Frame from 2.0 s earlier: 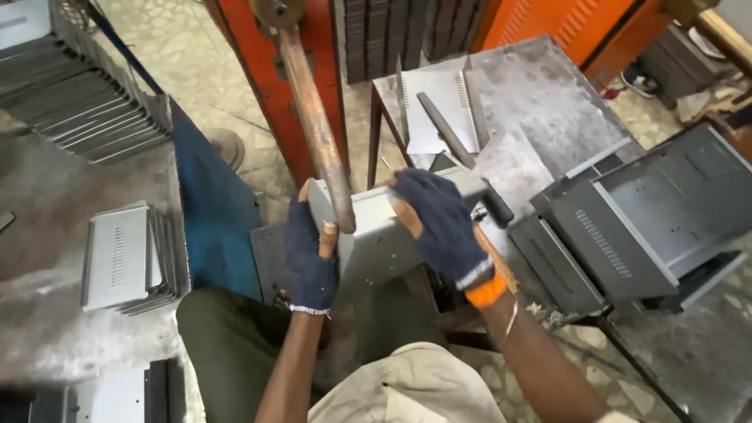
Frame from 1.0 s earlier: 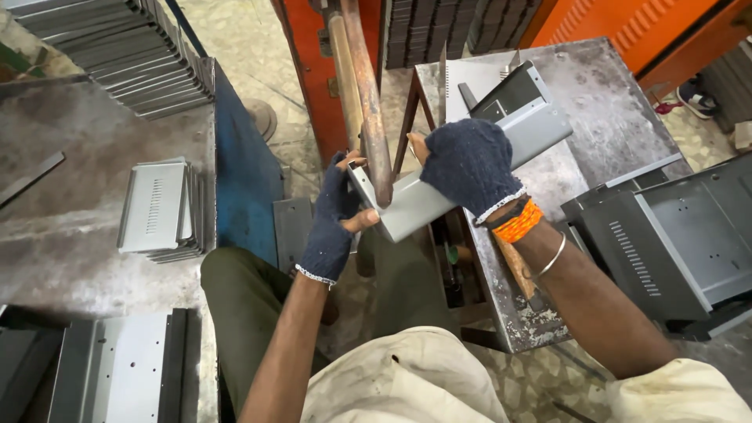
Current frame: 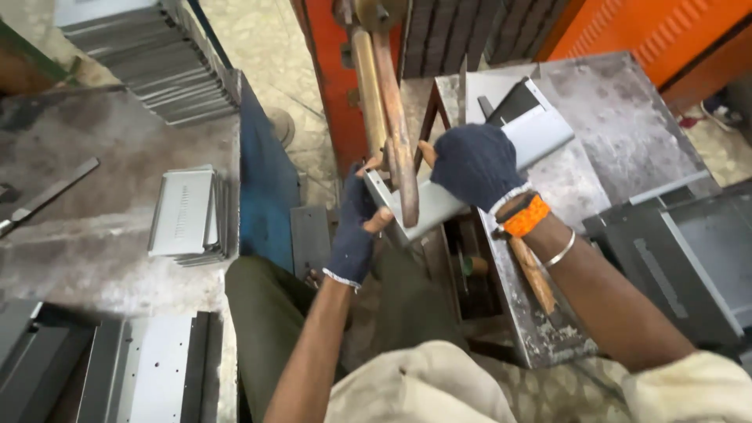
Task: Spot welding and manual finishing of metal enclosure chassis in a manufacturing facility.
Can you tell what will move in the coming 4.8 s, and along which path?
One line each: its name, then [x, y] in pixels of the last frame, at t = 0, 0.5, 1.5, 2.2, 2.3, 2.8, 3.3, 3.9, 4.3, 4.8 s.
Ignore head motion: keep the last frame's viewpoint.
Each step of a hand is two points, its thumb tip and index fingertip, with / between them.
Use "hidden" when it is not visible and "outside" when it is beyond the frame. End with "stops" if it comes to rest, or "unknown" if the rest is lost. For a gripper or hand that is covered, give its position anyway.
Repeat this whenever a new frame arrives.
grey metal enclosure chassis: [468, 165] [480, 184] [323, 198] [316, 179] [317, 184] [321, 189] [325, 178] [337, 181] [384, 280] outside
left hand: [393, 208]/[374, 157] [369, 210]/[394, 191] [393, 183]/[359, 201] [369, 160]/[353, 172] [370, 162]/[351, 170] [369, 169]/[356, 177] [373, 155]/[356, 160] [382, 165]/[363, 167] [464, 254]/[430, 296] [706, 394]/[718, 354]
right hand: [434, 158]/[444, 156] [440, 185]/[454, 180] [421, 254]/[430, 189] [413, 229]/[425, 178] [410, 234]/[425, 179] [409, 241]/[423, 184] [465, 173]/[421, 166] [488, 177]/[431, 179] [530, 221]/[496, 261] outside

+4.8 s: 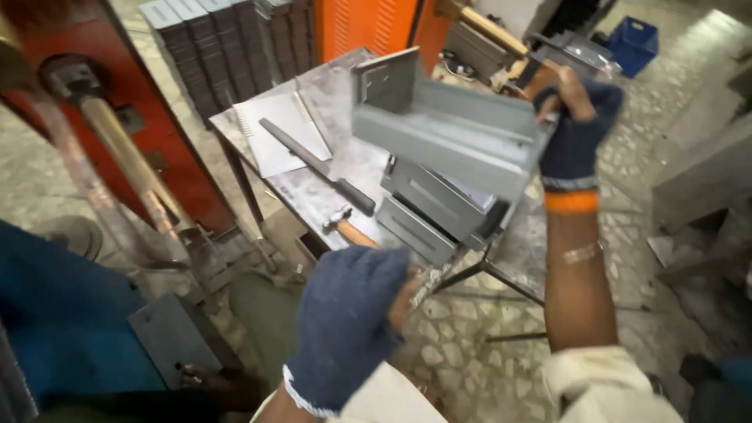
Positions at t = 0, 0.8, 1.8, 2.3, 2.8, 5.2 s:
grey metal enclosure chassis: hidden hidden outside outside outside [163, 218]
grey vented side panel: outside outside outside outside outside [119, 335]
ball-peen hammer with wooden handle: [353, 233] [353, 233] [353, 233] [339, 242] [369, 236] [369, 236]
left hand: [413, 292]/[407, 259] [392, 299]/[385, 293] outside outside outside [129, 389]/[121, 319]
right hand: [568, 76]/[550, 105] [495, 227]/[481, 222] [206, 327]/[198, 322] [334, 264]/[324, 240] outside [227, 219]/[239, 222]

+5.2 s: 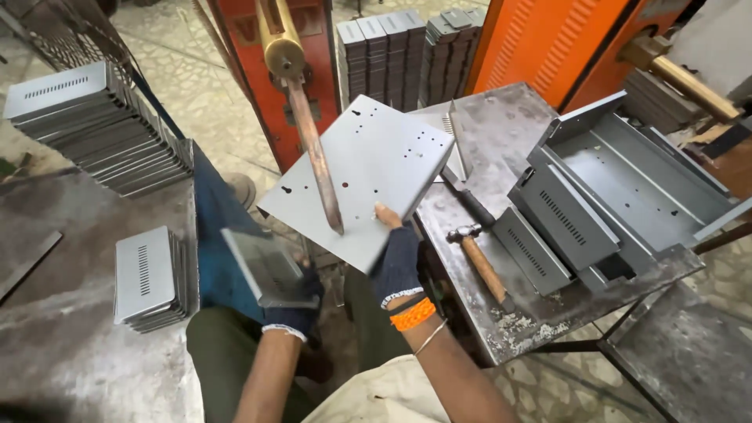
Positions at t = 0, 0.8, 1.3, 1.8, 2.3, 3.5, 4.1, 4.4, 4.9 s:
grey metal enclosure chassis: [358, 182] [358, 175] [371, 189] [374, 188] [369, 159] [360, 154] [363, 159] [369, 163] [360, 182]
grey vented side panel: [264, 268] [279, 280] [303, 247] [305, 241] [300, 211] [295, 206] [293, 214] [307, 225] [364, 252]
left hand: [257, 311]/[271, 256] [249, 264]/[282, 256] [280, 221]/[304, 234] [280, 198]/[296, 214] [350, 257]/[286, 207] [349, 248]/[283, 190] [326, 243]/[280, 197] [301, 220]/[278, 201] [290, 234]/[301, 210]
right hand: [377, 202]/[382, 209] [365, 207]/[369, 202] [377, 242]/[362, 230] [378, 233]/[371, 223] [366, 200]/[367, 187] [367, 200]/[363, 194] [368, 209]/[357, 197] [382, 212]/[368, 203] [422, 197]/[412, 200]

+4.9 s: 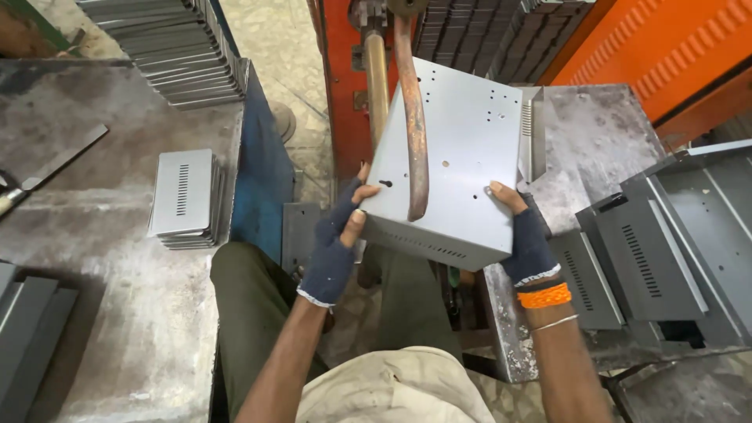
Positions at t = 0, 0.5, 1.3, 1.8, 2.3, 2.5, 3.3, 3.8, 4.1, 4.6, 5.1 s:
grey metal enclosure chassis: [444, 165] [456, 148] [465, 141] [452, 130] [456, 133] [434, 126] [370, 132] [427, 165] [430, 215] [459, 190] [473, 182]
grey vented side panel: [432, 247] [443, 239] [443, 240] [455, 224] [456, 224] [429, 222] [351, 225] [398, 239] [376, 201] [377, 211] [384, 215]
left hand: [363, 210]/[378, 184] [374, 198]/[389, 185] [375, 196]/[391, 190] [415, 218]/[396, 180] [413, 227]/[345, 178] [384, 220]/[353, 183] [302, 218]/[297, 200] [378, 217]/[339, 181] [395, 188]/[363, 158] [398, 208]/[374, 162] [402, 223]/[381, 170]
right hand: [501, 195]/[486, 194] [512, 191]/[496, 185] [510, 188]/[506, 182] [513, 165]/[501, 163] [512, 164]/[498, 158] [490, 159]/[480, 156] [435, 172]/[423, 167] [466, 207]/[450, 194] [481, 199]/[509, 187] [427, 161]/[442, 184] [435, 175]/[448, 177]

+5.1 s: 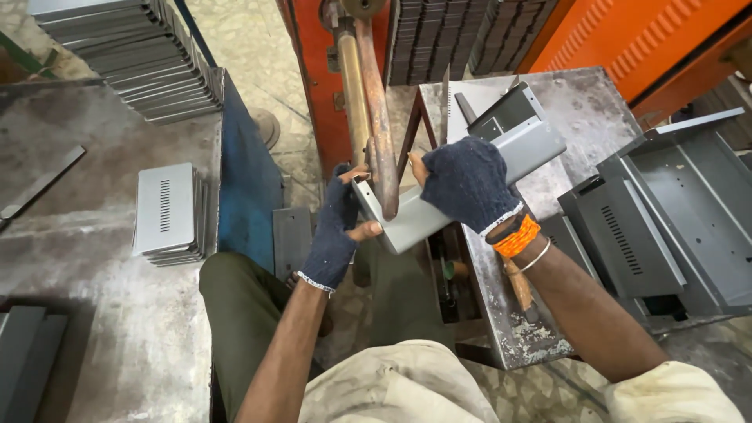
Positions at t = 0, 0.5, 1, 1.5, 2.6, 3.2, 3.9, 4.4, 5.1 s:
grey metal enclosure chassis: [456, 176] [455, 175] [453, 169] [450, 176] [460, 263] [449, 256] [425, 254] [343, 262] [304, 180]
grey vented side panel: [370, 217] [370, 221] [365, 212] [370, 223] [464, 241] [456, 222] [447, 227] [438, 269] [408, 216]
ball-peen hammer with wooden handle: [517, 282] [517, 282] [517, 282] [517, 282] hidden outside [486, 313] [505, 246] [504, 253]
left hand: [388, 223]/[364, 173] [385, 230]/[360, 179] [383, 213]/[359, 167] [340, 197]/[361, 175] [383, 246]/[381, 268] [379, 240]/[381, 263] [368, 244]/[369, 270] [362, 219]/[348, 246] [342, 152]/[325, 164]
right hand: [418, 172]/[431, 173] [418, 177]/[425, 171] [416, 160]/[427, 160] [422, 176]/[427, 172] [501, 267]/[519, 267] [477, 356]/[484, 335] [455, 303]/[478, 280] [493, 229]/[502, 219] [387, 235]/[402, 171]

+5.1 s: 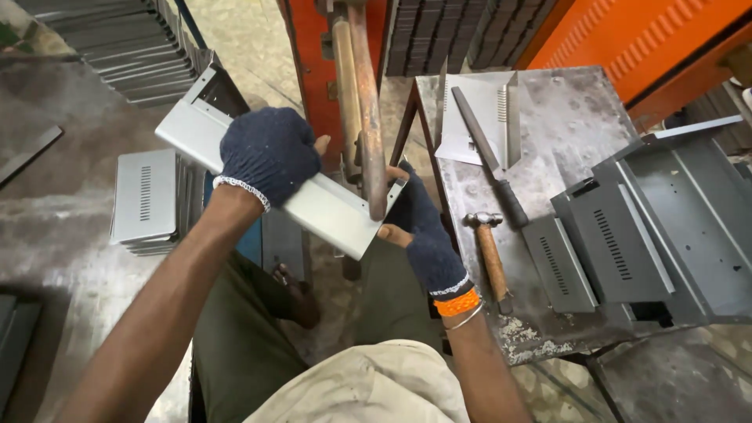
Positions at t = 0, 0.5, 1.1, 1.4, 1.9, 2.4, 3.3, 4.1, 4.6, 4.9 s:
grey metal enclosure chassis: [280, 170] [271, 161] [277, 166] [283, 172] [291, 159] [297, 159] [311, 275] [351, 279] stops
grey vented side panel: [388, 211] [387, 202] [385, 204] [391, 208] [391, 188] [392, 192] [410, 262] [446, 246] stops
ball-peen hammer with wooden handle: [490, 258] [490, 258] [490, 258] [490, 258] [490, 258] [490, 258] [487, 242] [528, 330] [527, 337] [518, 314]
left hand: [322, 143]/[305, 154] [318, 136]/[304, 143] [319, 140]/[307, 148] [329, 142]/[309, 153] [329, 126]/[314, 134] [330, 127]/[317, 132] [359, 237]/[327, 273] [389, 284]/[356, 273] [396, 283]/[364, 277] [386, 279]/[356, 284]
right hand: [363, 231]/[383, 165] [359, 231]/[378, 166] [368, 225]/[387, 167] [370, 236]/[387, 172] [449, 174]/[387, 145] [433, 168]/[391, 166] [479, 252]/[501, 238] [511, 303]/[497, 315] [507, 310]/[499, 328] [497, 319]/[509, 318]

